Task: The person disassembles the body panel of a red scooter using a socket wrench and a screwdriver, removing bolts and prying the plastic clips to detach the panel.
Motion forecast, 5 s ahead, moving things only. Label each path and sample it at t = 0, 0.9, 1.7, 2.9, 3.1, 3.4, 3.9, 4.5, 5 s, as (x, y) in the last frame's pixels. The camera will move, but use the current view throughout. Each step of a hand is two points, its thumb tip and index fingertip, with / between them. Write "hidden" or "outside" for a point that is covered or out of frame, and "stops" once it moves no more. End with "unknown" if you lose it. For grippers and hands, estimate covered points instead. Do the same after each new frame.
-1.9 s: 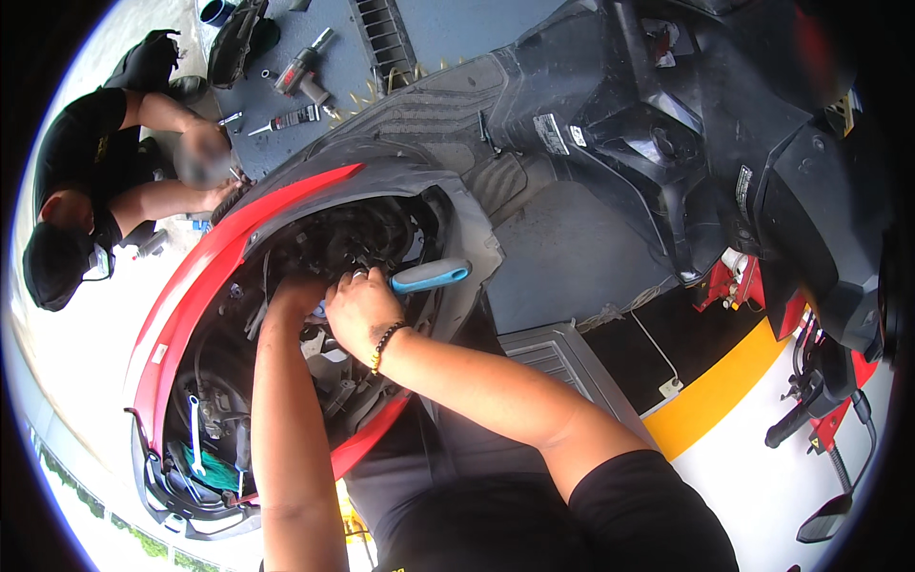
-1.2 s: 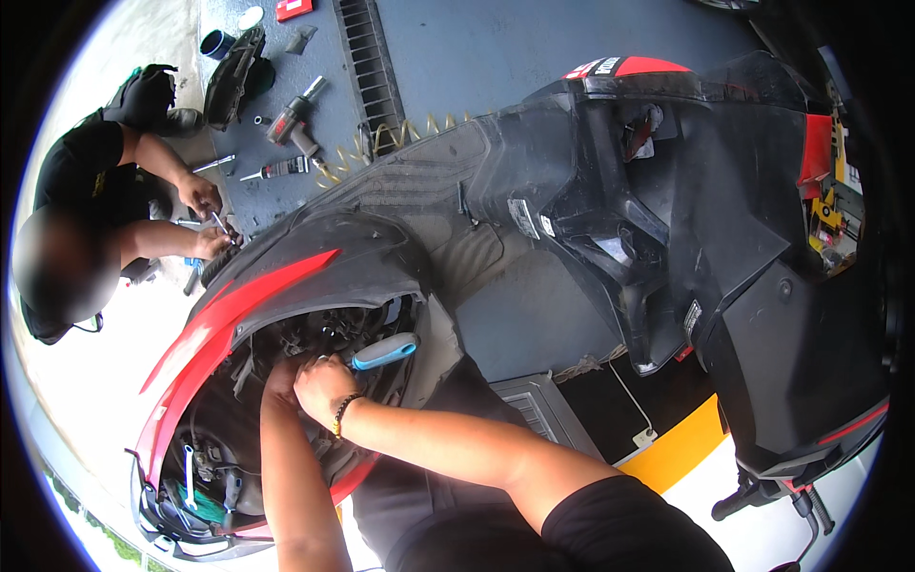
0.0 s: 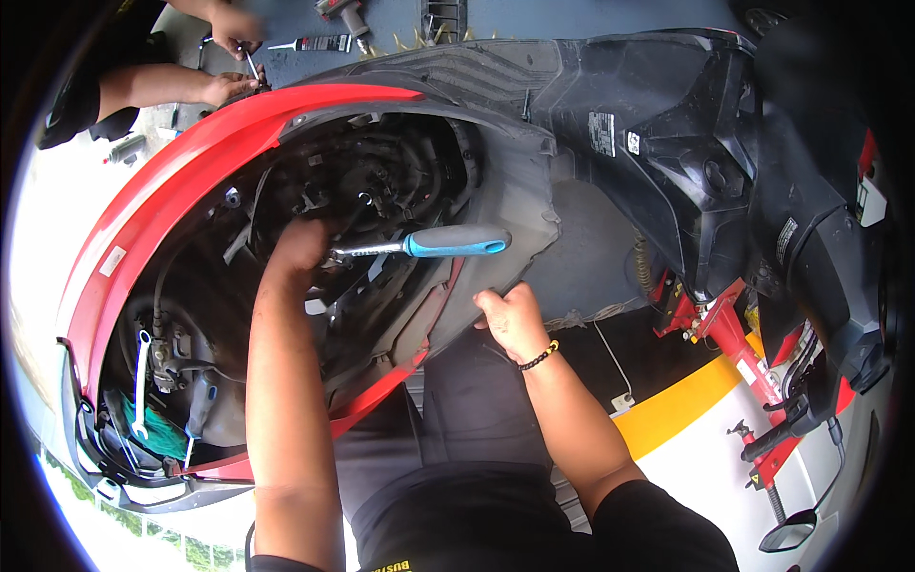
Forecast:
ratchet socket wrench with blue-grey handle: (415, 245) (432, 244) (412, 195) (505, 94) (505, 94) (505, 94) hidden hidden hidden
screwdriver with blue-grey handle: hidden hidden hidden hidden hidden hidden hidden (130, 426) (149, 457)
left hand: (344, 221)/(349, 216) (346, 218)/(349, 217) (349, 239)/(347, 246) outside (216, 500)/(212, 491) (161, 430)/(147, 417) (140, 447)/(132, 440) (152, 476)/(109, 471) (137, 502)/(122, 492)
right hand: (477, 291)/(475, 294) (434, 335)/(430, 353) (350, 265)/(361, 268) (505, 139)/(505, 116) (509, 143)/(510, 124) (531, 133)/(530, 119) (266, 375)/(239, 371) (133, 414)/(121, 401) (152, 449)/(138, 439)

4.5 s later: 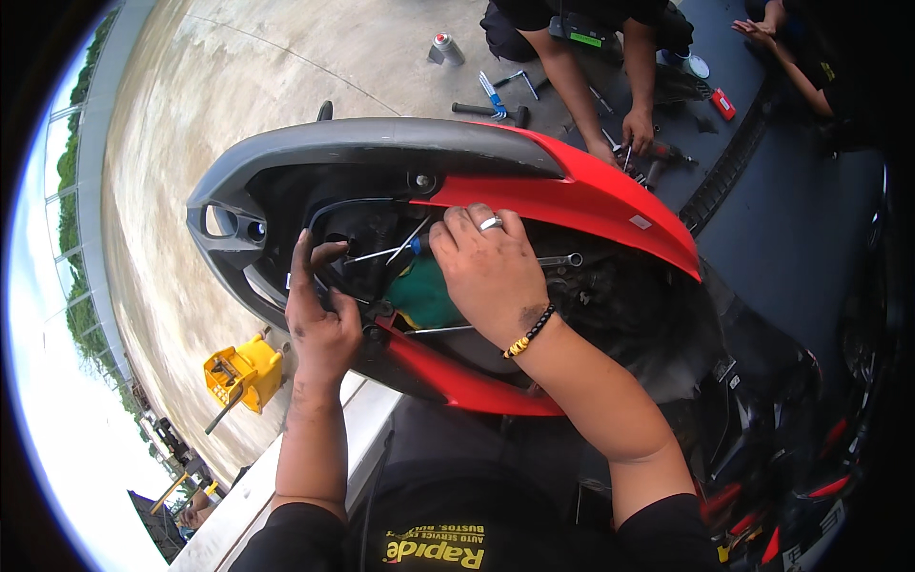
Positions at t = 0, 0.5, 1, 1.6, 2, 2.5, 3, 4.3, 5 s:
screwdriver with blue-grey handle: (416, 246) (432, 294) (576, 450) (567, 426) (571, 428) (571, 433) (577, 437) (580, 429) (574, 430)
left hand: (331, 290)/(302, 228) (332, 298)/(327, 270) (573, 446)/(569, 428) (584, 408)/(590, 401) (584, 406)/(590, 401) (591, 409)/(589, 403) (590, 410)/(582, 414) (567, 445)/(574, 437) (565, 443)/(570, 437)
right hand: (451, 250)/(446, 227) (472, 300)/(468, 278) (572, 460)/(580, 449) (558, 434)/(560, 415) (568, 437)/(574, 415) (574, 444)/(573, 419) (580, 453)/(565, 450) (569, 453)/(573, 442) (566, 449)/(561, 443)

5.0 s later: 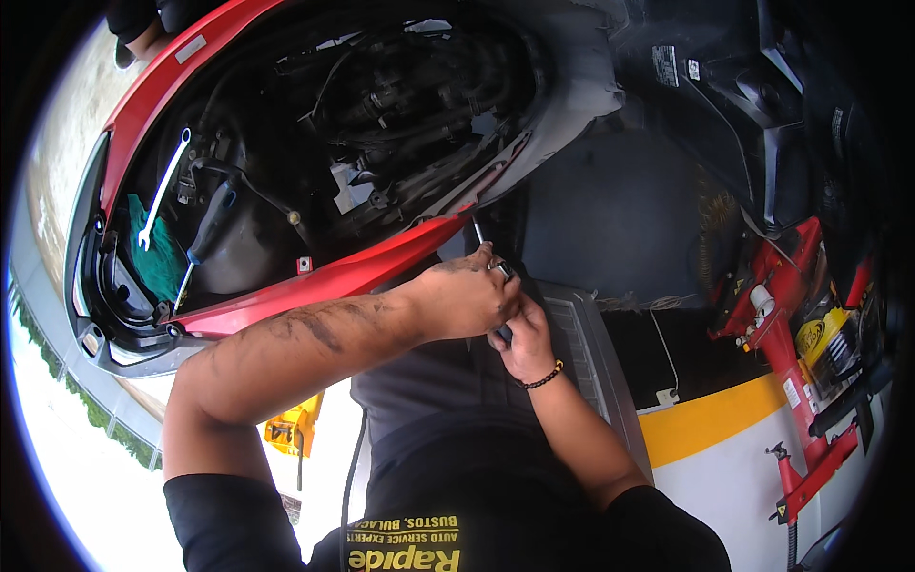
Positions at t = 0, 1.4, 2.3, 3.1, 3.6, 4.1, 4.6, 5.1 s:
screwdriver with blue-grey handle: (495, 272) (518, 281) (507, 275) (506, 278) (506, 277) (506, 280) (501, 283) (494, 287)
left hand: (486, 297)/(493, 285) (517, 268)/(515, 264) (500, 241)/(499, 232) (501, 242)/(497, 225) (502, 243)/(497, 221) (497, 242)/(498, 230) (487, 236)/(487, 229) (479, 236)/(489, 233)
right hand: (507, 302)/(496, 300) (531, 293)/(532, 276) (509, 300)/(519, 291) (508, 303)/(510, 295) (510, 301)/(512, 291) (520, 280)/(501, 286) (496, 276)/(491, 272) (491, 265)/(482, 265)

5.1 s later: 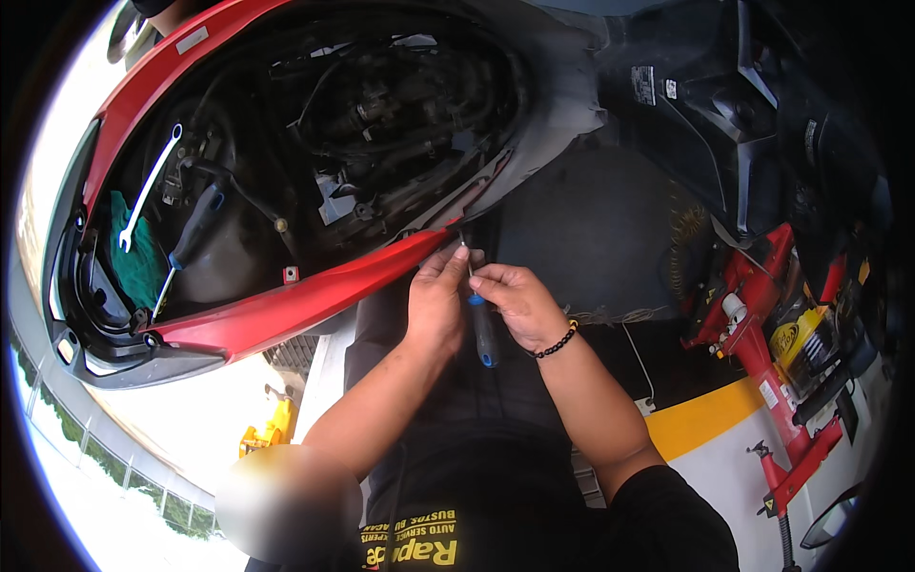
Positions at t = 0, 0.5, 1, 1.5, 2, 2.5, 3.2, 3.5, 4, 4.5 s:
screwdriver with blue-grey handle: (476, 300) (475, 300) (500, 295) (577, 151) outside outside outside outside outside outside
left hand: (462, 249)/(470, 247) (457, 244)/(466, 240) (454, 241)/(455, 237) (427, 241)/(442, 213) (291, 176)/(296, 143) outside outside outside outside outside
right hand: (473, 279)/(464, 278) (468, 276)/(468, 283) (485, 273)/(490, 275) (597, 115)/(560, 90) outside outside outside outside outside unknown

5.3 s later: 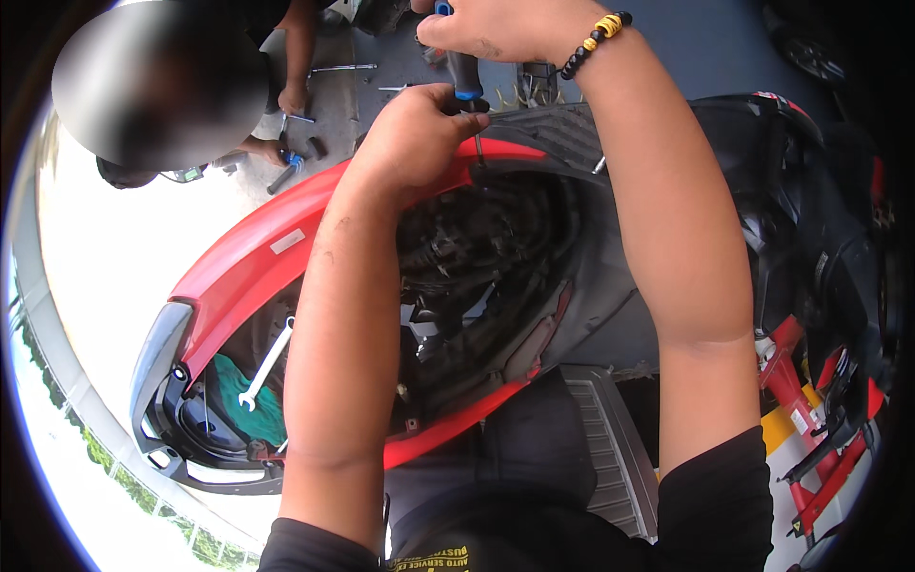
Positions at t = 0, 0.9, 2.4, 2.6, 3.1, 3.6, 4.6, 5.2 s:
left hand: (480, 119)/(459, 121) (481, 120)/(464, 121) (491, 159)/(468, 145) (480, 159)/(452, 158) (469, 151)/(445, 148) (465, 154)/(440, 149) (614, 259)/(627, 286) (654, 266)/(647, 272)
right hand: (423, 25)/(440, 17) (417, 29)/(428, 25) (613, 333)/(594, 319) (586, 345)/(573, 331) (581, 333)/(580, 321) (563, 329)/(564, 310) (634, 300)/(646, 296) (640, 299)/(654, 302)

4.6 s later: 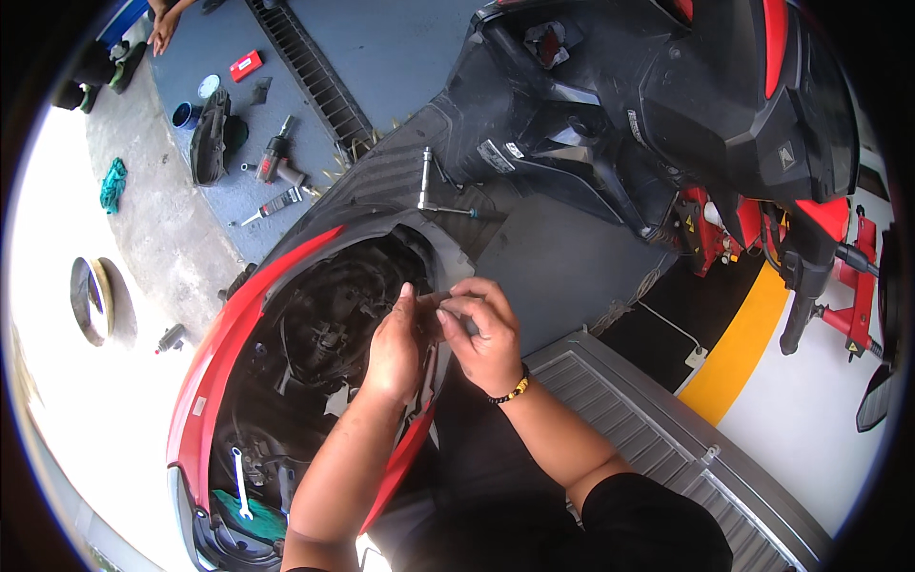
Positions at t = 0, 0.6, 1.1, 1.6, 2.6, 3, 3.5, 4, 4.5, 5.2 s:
screwdriver with blue-grey handle: hidden hidden hidden hidden (371, 387) (358, 386) (382, 377) (392, 386) (390, 389) (298, 225)
dark grey plastic scooter body panel: (452, 262) (452, 262) (452, 262) (452, 262) (404, 303) (375, 304) (442, 261) (454, 262) (457, 266) (461, 263)
left hand: (406, 290)/(447, 296) (431, 277)/(464, 269) (457, 330)/(466, 320) (413, 406)/(402, 389) (374, 396)/(366, 385) (361, 396)/(352, 391) (382, 392)/(373, 387) (392, 399)/(381, 395) (388, 405)/(378, 398) (296, 241)/(288, 216)
right hand: (446, 311)/(451, 302) (463, 301)/(471, 298) (637, 181)/(646, 176) (375, 403)/(371, 391) (302, 261)/(271, 257) (282, 229)/(265, 232) (456, 354)/(454, 352) (480, 381)/(462, 362) (477, 349)/(470, 345) (466, 365)/(456, 353)

